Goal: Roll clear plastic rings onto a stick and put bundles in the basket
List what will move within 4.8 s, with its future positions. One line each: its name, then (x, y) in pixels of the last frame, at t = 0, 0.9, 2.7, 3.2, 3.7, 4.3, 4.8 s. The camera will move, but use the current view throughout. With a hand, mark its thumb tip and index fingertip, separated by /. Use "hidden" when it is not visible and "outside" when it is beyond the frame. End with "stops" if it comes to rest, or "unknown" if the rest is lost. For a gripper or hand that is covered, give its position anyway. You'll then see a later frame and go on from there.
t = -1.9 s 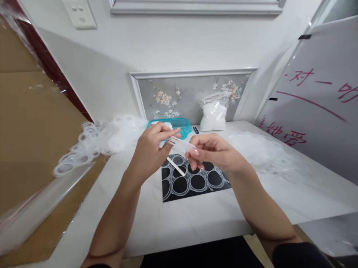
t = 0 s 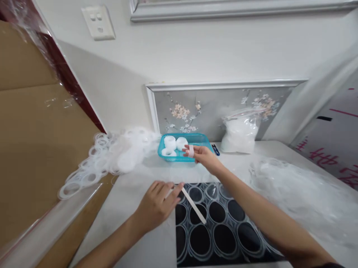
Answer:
bundle of clear plastic rings: (191, 151) (182, 146) (184, 142) stops
flat white stick tool: (194, 205) (194, 205) (233, 207) (250, 188) (277, 199) (301, 264) outside
clear plastic sheet of ring cutouts: (215, 208) (215, 208) (215, 208) (215, 208) (215, 208) (209, 202) (215, 202)
left hand: (177, 196)/(183, 185) (179, 223)/(178, 210) unknown
right hand: (184, 152)/(181, 148) (182, 143)/(180, 143) (231, 190)/(241, 206) (248, 180)/(248, 189) (273, 180)/(280, 195) (273, 248)/(288, 251) (307, 233)/(335, 254)

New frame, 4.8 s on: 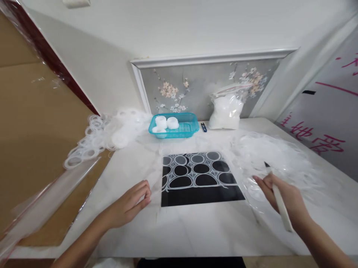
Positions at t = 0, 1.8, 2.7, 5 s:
flat white stick tool: (279, 199) hidden (202, 150) (167, 171)
clear plastic sheet of ring cutouts: (199, 171) (201, 199) (201, 189) (194, 191)

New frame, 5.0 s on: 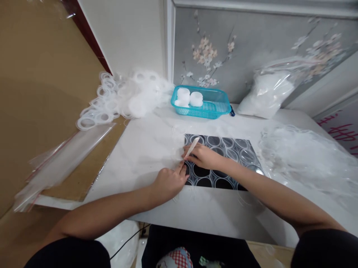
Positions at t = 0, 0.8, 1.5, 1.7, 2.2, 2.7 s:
flat white stick tool: (191, 148) (195, 149) (243, 129) (219, 149) (218, 150) (252, 126)
left hand: (187, 175)/(185, 166) (187, 176)/(185, 167) (187, 174)/(184, 168) (196, 178)/(194, 166) stops
right hand: (185, 158)/(183, 159) (186, 158)/(184, 161) (218, 127)/(213, 129) (205, 156)/(204, 158) (205, 157)/(202, 160) (236, 128)/(230, 130)

